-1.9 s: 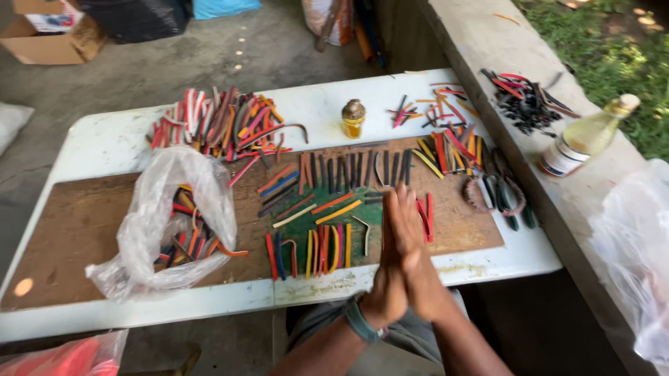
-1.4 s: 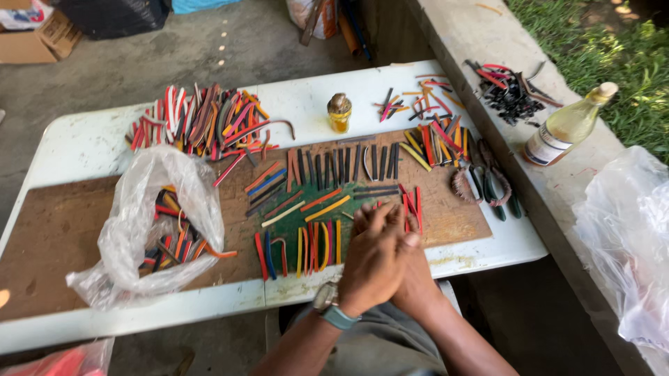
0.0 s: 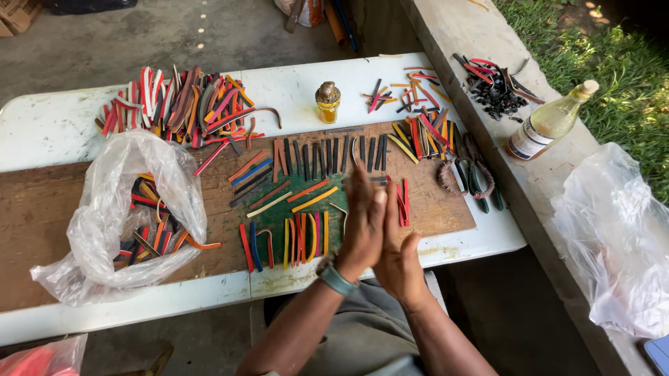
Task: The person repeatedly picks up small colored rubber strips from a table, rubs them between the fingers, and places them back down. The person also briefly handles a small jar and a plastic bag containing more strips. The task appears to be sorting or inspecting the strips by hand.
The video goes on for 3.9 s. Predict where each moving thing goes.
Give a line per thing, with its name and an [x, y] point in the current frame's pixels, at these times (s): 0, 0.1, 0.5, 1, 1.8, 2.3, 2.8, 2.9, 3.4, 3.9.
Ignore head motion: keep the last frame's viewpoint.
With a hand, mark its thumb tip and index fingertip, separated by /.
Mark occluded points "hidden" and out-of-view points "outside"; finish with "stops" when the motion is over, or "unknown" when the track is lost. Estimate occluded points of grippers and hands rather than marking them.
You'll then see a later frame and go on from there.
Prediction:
black rubber strip: [385, 153] [385, 153] [385, 153] [385, 153] [385, 153] [385, 153] [385, 147] [388, 143] [326, 173] [307, 211]
left hand: [384, 197]/[361, 157] [430, 240]/[420, 192] [459, 210]/[453, 161] [461, 223]/[468, 192] [455, 261]/[457, 248] [334, 238]/[336, 230] [309, 232]/[309, 225] [301, 229]/[301, 221] [334, 201]/[333, 187] [319, 232]/[312, 210]
right hand: [433, 228]/[388, 185] [446, 223]/[416, 171] [467, 248]/[452, 185] [481, 229]/[474, 188] [430, 175]/[453, 149] [395, 147]/[393, 140] [396, 139]/[400, 134] [405, 138]/[407, 135] [353, 179]/[354, 158] [328, 212]/[325, 197]

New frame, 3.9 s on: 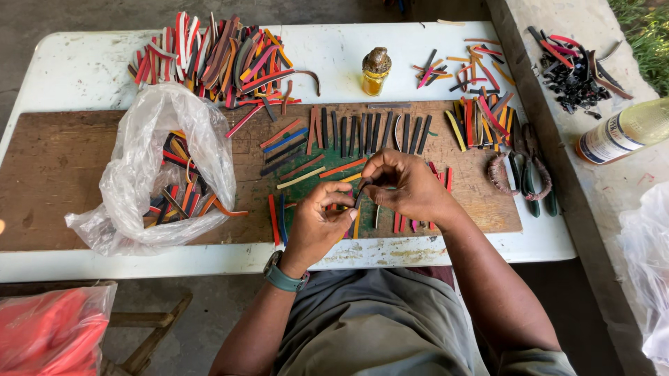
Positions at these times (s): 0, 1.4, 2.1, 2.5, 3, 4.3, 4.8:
black rubber strip: [358, 194] [274, 217] [311, 228] [315, 225] [304, 223] [261, 220] [266, 224]
left hand: [354, 213]/[349, 189] [299, 221]/[293, 199] [317, 226]/[314, 206] [344, 216]/[342, 204] [316, 218]/[315, 205] [272, 221]/[270, 208] [275, 226]/[273, 212]
right hand: [367, 193]/[365, 176] [383, 207]/[375, 185] [379, 191]/[383, 178] [388, 190]/[397, 160] [381, 201]/[378, 189] [357, 194]/[351, 187] [342, 193]/[334, 189]

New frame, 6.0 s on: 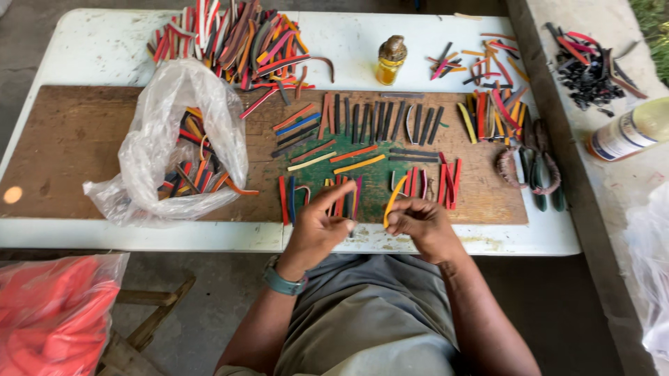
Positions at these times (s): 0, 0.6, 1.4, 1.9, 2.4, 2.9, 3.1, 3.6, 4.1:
black rubber strip: [350, 205] [387, 203] [388, 192] [401, 203] [403, 205] [399, 213] stops
yellow rubber strip: [394, 200] [397, 201] [393, 200] [398, 206] [402, 205] [399, 214] [400, 214] [399, 214] [396, 220]
left hand: [348, 221]/[349, 181] [380, 221]/[391, 177] [386, 216]/[394, 171] [395, 216]/[409, 178] [401, 203]/[409, 180] [399, 206]/[402, 180] [402, 198]/[398, 173] [402, 198]/[396, 178] [400, 205]/[403, 190]
right hand: [397, 216]/[394, 209] [397, 227]/[394, 211] [393, 225]/[394, 215] [408, 217]/[406, 203] [409, 215]/[410, 202] [411, 209]/[414, 193] [409, 209]/[413, 194] [408, 208]/[415, 198] [410, 204]/[417, 189]

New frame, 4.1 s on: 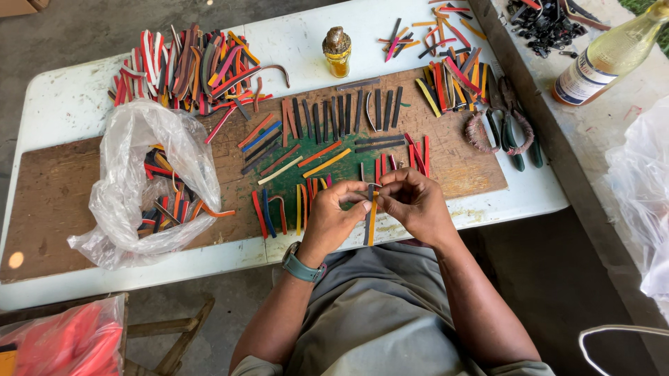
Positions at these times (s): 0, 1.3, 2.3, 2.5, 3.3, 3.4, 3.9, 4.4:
black rubber strip: [368, 214] [372, 213] [383, 191] [386, 197] [388, 163] [404, 157] [484, 68] hidden
yellow rubber strip: [373, 217] [377, 214] [389, 192] [393, 194] [393, 163] [408, 144] [479, 66] hidden
left hand: [369, 204]/[370, 188] [370, 193]/[371, 182] [380, 181]/[370, 160] [384, 184]/[380, 169] [399, 197]/[391, 178] [386, 191]/[382, 177] [254, 189]/[249, 182] [274, 191]/[269, 184]
right hand: [380, 200]/[384, 183] [381, 194]/[391, 191] [391, 186]/[399, 167] [392, 186]/[399, 175] [401, 182]/[408, 173] [417, 157]/[420, 151] [484, 88]/[481, 82] [466, 89]/[464, 80]

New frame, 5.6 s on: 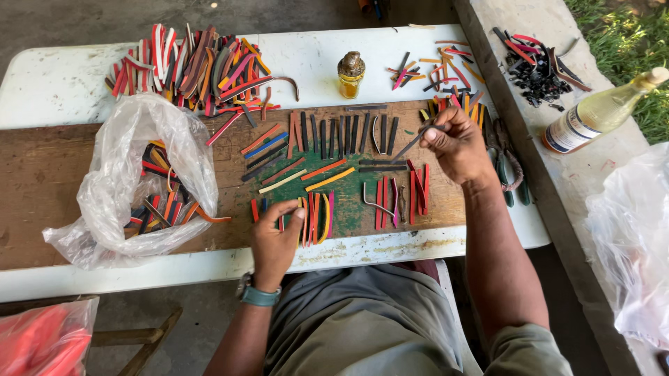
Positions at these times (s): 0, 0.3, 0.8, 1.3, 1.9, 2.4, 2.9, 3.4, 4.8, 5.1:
black rubber strip: [414, 141] [400, 173] [315, 250] [305, 250] [316, 217] hidden hidden hidden [374, 239] [376, 238]
magenta rubber strip: [331, 213] [331, 213] [331, 213] [331, 213] [338, 225] [345, 224] [358, 248] [402, 244] [399, 235] [390, 238]
left hand: [303, 210]/[297, 201] [367, 222]/[352, 200] [331, 252]/[323, 248] [304, 250]/[300, 238] [333, 224]/[319, 203] [280, 192]/[274, 180] [336, 228]/[320, 176] [321, 203]/[318, 186] [376, 234]/[380, 226] [378, 225]/[382, 217]
right hand: [431, 132]/[438, 126] [404, 173]/[410, 164] [354, 224]/[353, 210] [342, 204]/[339, 194] [353, 207]/[348, 195] [367, 220]/[362, 215] [378, 259]/[375, 255] [389, 254]/[383, 248] [402, 227]/[395, 226] [394, 228]/[390, 224]

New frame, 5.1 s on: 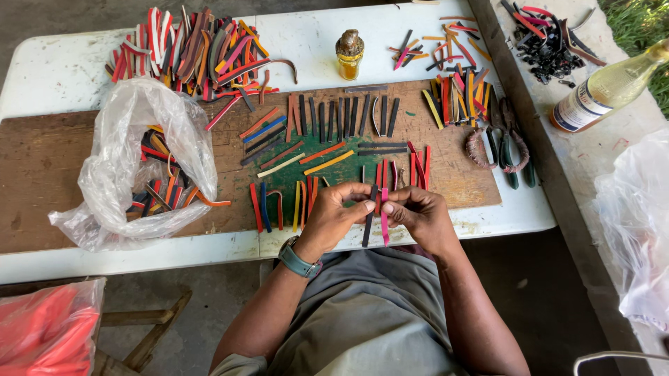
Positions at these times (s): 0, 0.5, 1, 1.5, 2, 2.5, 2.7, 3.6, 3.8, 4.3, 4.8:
black rubber strip: [370, 216] [372, 217] [372, 218] [372, 216] [368, 216] [367, 217] [368, 216] [366, 211] [366, 210] [369, 207] [366, 195]
magenta rubber strip: [385, 216] [379, 217] [380, 218] [378, 216] [374, 215] [374, 218] [374, 218] [373, 210] [372, 210] [374, 207] [372, 193]
left hand: [371, 202]/[375, 195] [371, 194]/[375, 192] [374, 197]/[376, 193] [371, 198]/[376, 195] [367, 206]/[367, 186] [367, 206]/[365, 185] [367, 206]/[361, 185] [365, 213]/[355, 192] [364, 214]/[354, 192] [367, 215]/[357, 192] [362, 210]/[365, 196]
right hand: [388, 205]/[385, 202] [385, 205]/[384, 205] [386, 205]/[384, 206] [383, 203]/[382, 204] [380, 210]/[377, 204] [380, 209]/[379, 208] [379, 209]/[378, 208] [376, 217]/[375, 208] [377, 216]/[375, 207] [378, 214]/[378, 206] [375, 221]/[374, 206]

